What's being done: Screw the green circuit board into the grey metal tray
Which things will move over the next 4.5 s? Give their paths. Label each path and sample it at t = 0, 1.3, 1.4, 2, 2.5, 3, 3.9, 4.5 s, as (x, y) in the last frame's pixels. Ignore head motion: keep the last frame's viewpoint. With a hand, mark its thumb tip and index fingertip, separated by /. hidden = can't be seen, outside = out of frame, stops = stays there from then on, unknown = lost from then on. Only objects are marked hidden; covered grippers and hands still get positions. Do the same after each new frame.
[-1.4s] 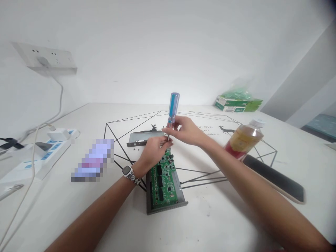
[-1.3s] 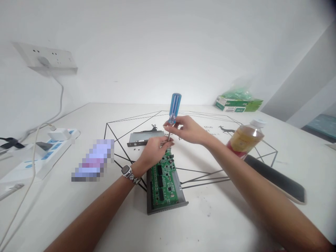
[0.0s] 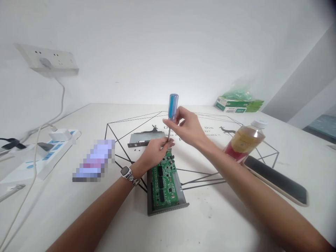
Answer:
blue-handled screwdriver: (172, 117) (178, 111) (174, 117) (167, 125) (179, 116) (179, 116) (169, 119) (154, 116)
small screw: hidden hidden hidden hidden (143, 142) (146, 144) (155, 148) hidden
left hand: (174, 141)/(175, 145) (143, 129)/(143, 132) (134, 128)/(135, 131) (133, 140)/(138, 136) (146, 145)/(144, 145) (146, 146)/(146, 147) (157, 149)/(157, 151) (158, 145)/(155, 148)
right hand: (164, 120)/(172, 121) (166, 114)/(168, 119) (162, 117)/(163, 122) (159, 123)/(158, 127) (170, 113)/(169, 119) (170, 113)/(170, 119) (160, 119)/(162, 125) (150, 131)/(148, 130)

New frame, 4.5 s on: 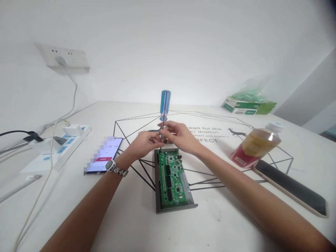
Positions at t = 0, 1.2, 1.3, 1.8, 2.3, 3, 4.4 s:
right hand: (159, 130)/(157, 129) (156, 133)/(159, 133) (158, 132)/(157, 132) (157, 132)/(161, 133) (156, 131)/(166, 135) (156, 130)/(161, 130) (155, 120)/(162, 128)

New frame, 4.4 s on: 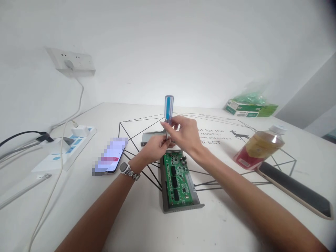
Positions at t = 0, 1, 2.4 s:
blue-handled screwdriver: (168, 119) (225, 169) (221, 195)
grey metal tray with green circuit board: (178, 178) (178, 179) (175, 154)
grey metal cover: (152, 137) (152, 137) (196, 146)
left hand: (173, 140)/(174, 146) (168, 159)/(157, 159) (170, 141)/(166, 138)
right hand: (162, 121)/(169, 130) (215, 166)/(202, 158) (203, 140)/(193, 144)

